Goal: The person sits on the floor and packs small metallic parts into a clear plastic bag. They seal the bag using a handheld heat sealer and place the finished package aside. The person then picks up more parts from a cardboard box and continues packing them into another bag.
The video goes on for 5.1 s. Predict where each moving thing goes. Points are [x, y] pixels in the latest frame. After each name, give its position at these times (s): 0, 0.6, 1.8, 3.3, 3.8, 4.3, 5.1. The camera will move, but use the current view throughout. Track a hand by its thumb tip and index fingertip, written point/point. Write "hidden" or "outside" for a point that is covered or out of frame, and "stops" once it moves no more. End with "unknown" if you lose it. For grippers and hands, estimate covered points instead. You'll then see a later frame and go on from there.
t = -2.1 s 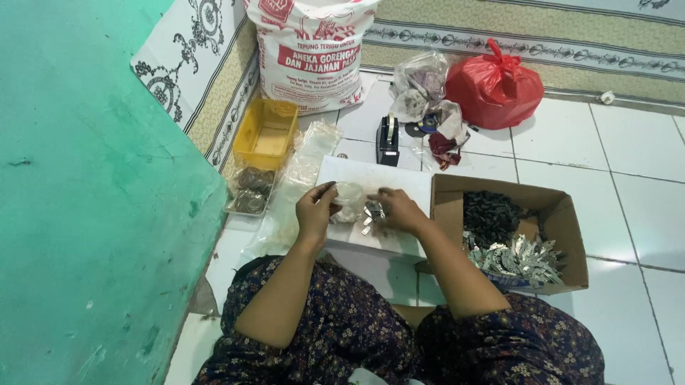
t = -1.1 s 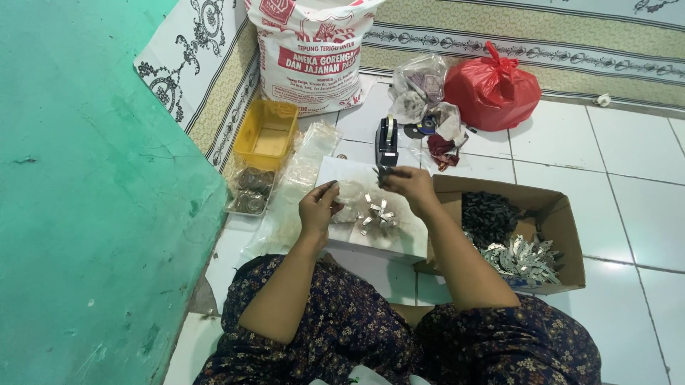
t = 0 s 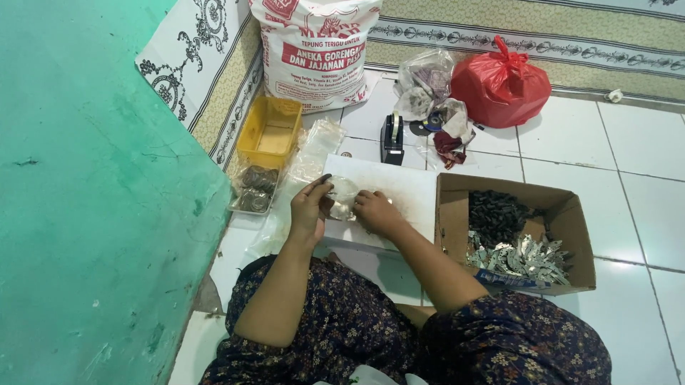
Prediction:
clear plastic bag: [341, 200] [358, 201] [358, 206] [353, 201] stops
small pile of metal parts: [369, 210] [381, 224] stops
left hand: [331, 186]/[327, 177] [349, 189]/[345, 181] [349, 185]/[345, 177] [345, 187]/[339, 176] [346, 188]/[342, 180] [338, 185]/[338, 178] [341, 189]/[339, 180]
right hand: [359, 216]/[355, 211] [391, 225]/[385, 218] [353, 188]/[352, 175] [382, 230]/[377, 223] [395, 194]/[398, 188] [362, 179]/[357, 168] [382, 228]/[378, 225]

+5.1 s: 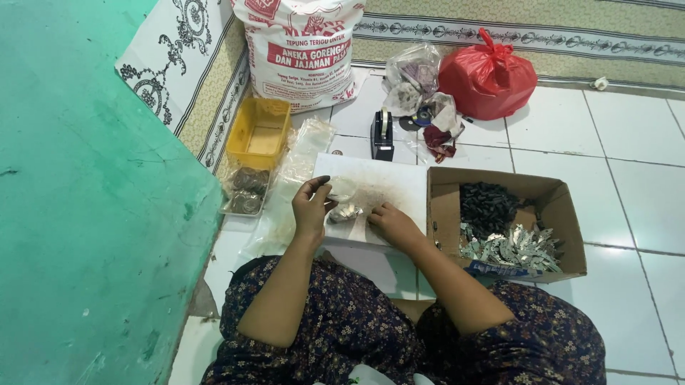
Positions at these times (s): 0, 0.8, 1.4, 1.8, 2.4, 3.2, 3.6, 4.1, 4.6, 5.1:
clear plastic bag: [342, 201] [344, 202] [342, 200] [343, 204] [355, 201] [373, 194] [383, 202] [376, 205] [379, 208] [367, 192]
small pile of metal parts: [372, 218] [361, 169] [373, 217] [367, 185] hidden hidden hidden hidden hidden hidden
left hand: [330, 187]/[328, 178] [331, 187]/[329, 177] [328, 186]/[325, 175] [335, 187]/[332, 175] [333, 182]/[339, 169] [387, 220]/[382, 202] [381, 233]/[379, 221] [381, 225]/[378, 215] [392, 224]/[381, 220] [389, 205]/[374, 210]
right hand: [374, 224]/[370, 221] [363, 177]/[361, 160] [377, 224]/[375, 214] [369, 190]/[373, 184] [369, 190]/[371, 183] [382, 180]/[386, 169] [416, 153]/[420, 138] [376, 176]/[382, 169] [379, 161]/[379, 162] [380, 176]/[387, 168]

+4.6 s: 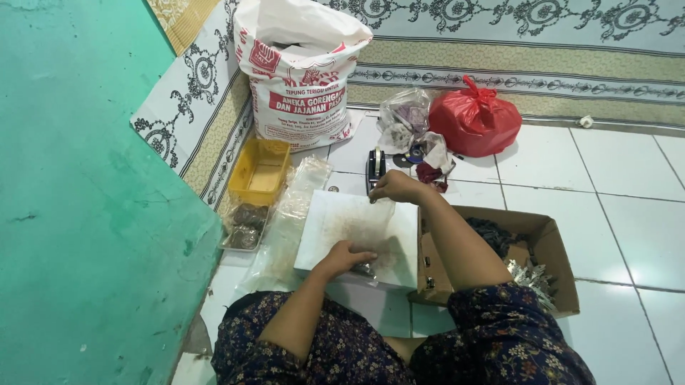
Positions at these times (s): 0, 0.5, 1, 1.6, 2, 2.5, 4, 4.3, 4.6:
clear plastic bag: [369, 242] [359, 226] [365, 232] [366, 234] [367, 235] [364, 234] [358, 242] stops
left hand: [382, 257]/[373, 253] [379, 238]/[366, 242] [368, 237]/[367, 238] [354, 225]/[352, 223] [365, 245]/[357, 236] [369, 258]/[351, 246] [339, 209]/[338, 207] [349, 219]/[339, 207] [340, 219]/[345, 210]
right hand: [369, 197]/[369, 197] [371, 211]/[379, 202] [359, 202]/[360, 197] [378, 208]/[380, 212] [375, 241]/[379, 227] [368, 204]/[377, 197] [352, 190]/[358, 184] [359, 206]/[360, 200] [371, 211]/[365, 206]

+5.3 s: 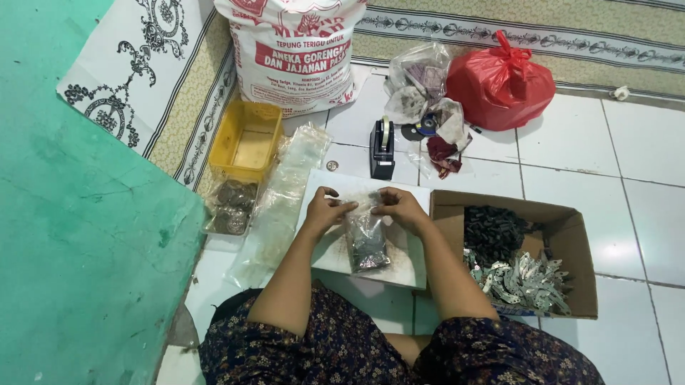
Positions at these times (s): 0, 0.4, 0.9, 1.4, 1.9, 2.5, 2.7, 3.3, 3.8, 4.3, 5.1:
clear plastic bag: [367, 237] [368, 241] [370, 247] [367, 249] [365, 246] [364, 248] [362, 251] stops
left hand: [356, 205]/[337, 197] [352, 218]/[351, 208] [358, 227]/[355, 226] [368, 272]/[360, 234] [365, 274]/[359, 235] [364, 275]/[358, 238] [368, 284]/[360, 224] [351, 228]/[349, 227] [353, 232]/[350, 227] stops
right hand: [370, 212]/[371, 197] [381, 216]/[376, 206] [374, 223]/[375, 214] [364, 256]/[366, 231] [362, 258]/[363, 233] [361, 259]/[364, 237] [361, 262]/[366, 232] [388, 181]/[390, 177] [382, 152]/[391, 157] [383, 153]/[395, 159] [387, 174]/[394, 176]

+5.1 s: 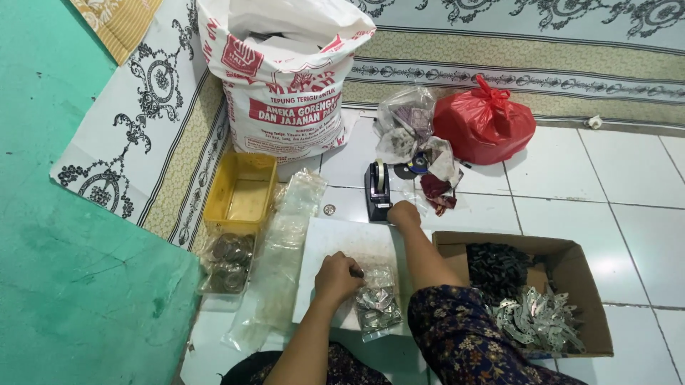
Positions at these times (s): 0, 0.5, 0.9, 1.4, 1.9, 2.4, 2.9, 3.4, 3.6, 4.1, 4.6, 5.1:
clear plastic bag: [378, 305] [377, 304] [377, 301] [376, 300] [376, 303] [379, 301] [379, 300] [395, 290] [383, 296] [385, 290] [386, 285] [380, 281]
strip of clear tape: [384, 206] [374, 269] [372, 282] [369, 285] [370, 282] [373, 278] hidden hidden hidden hidden hidden hidden
left hand: [364, 284]/[358, 276] [364, 282]/[359, 274] [364, 281]/[359, 272] [367, 280]/[362, 274] [367, 282]/[362, 275] [366, 283]/[362, 276] [378, 291]/[366, 264] [355, 280]/[368, 278] [359, 277]/[350, 275] [367, 271]/[349, 257] [384, 299]/[351, 274] [384, 288]/[365, 267]
right hand: [390, 215]/[396, 216] [377, 269]/[377, 268] [373, 285]/[378, 284] [372, 289]/[375, 282] [377, 288]/[378, 284] [374, 282]/[385, 272] [379, 310]/[398, 283] [406, 303]/[401, 288] [415, 286]/[419, 283] [413, 278]/[421, 270] [391, 292]/[416, 270] [387, 291]/[393, 282]

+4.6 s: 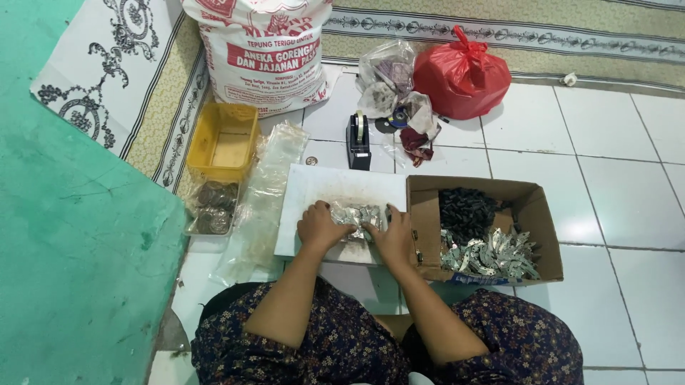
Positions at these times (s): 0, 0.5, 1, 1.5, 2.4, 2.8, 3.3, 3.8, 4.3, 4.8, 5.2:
clear plastic bag: [358, 219] [352, 214] [315, 191] [231, 157] stops
handful of silver metal parts: hidden hidden hidden hidden hidden hidden hidden [461, 256] [458, 257] [448, 245] [438, 232]
left hand: [355, 229]/[326, 210] [355, 220]/[339, 205] [308, 189]/[299, 193] [212, 154]/[209, 162] [214, 162]/[218, 166] [263, 167]/[263, 162] [435, 215]/[437, 209] [443, 249]/[442, 248] [440, 252]/[436, 245] [438, 252]/[440, 255] [437, 251]/[440, 255]
right hand: [362, 226]/[387, 208] [357, 221]/[363, 216] [323, 194]/[326, 185] [244, 156]/[251, 151] [230, 163]/[228, 157] [274, 171]/[269, 162] [456, 220]/[454, 209] [476, 255]/[474, 252] [473, 259]/[471, 253] [465, 255]/[462, 243] [444, 255]/[444, 242]

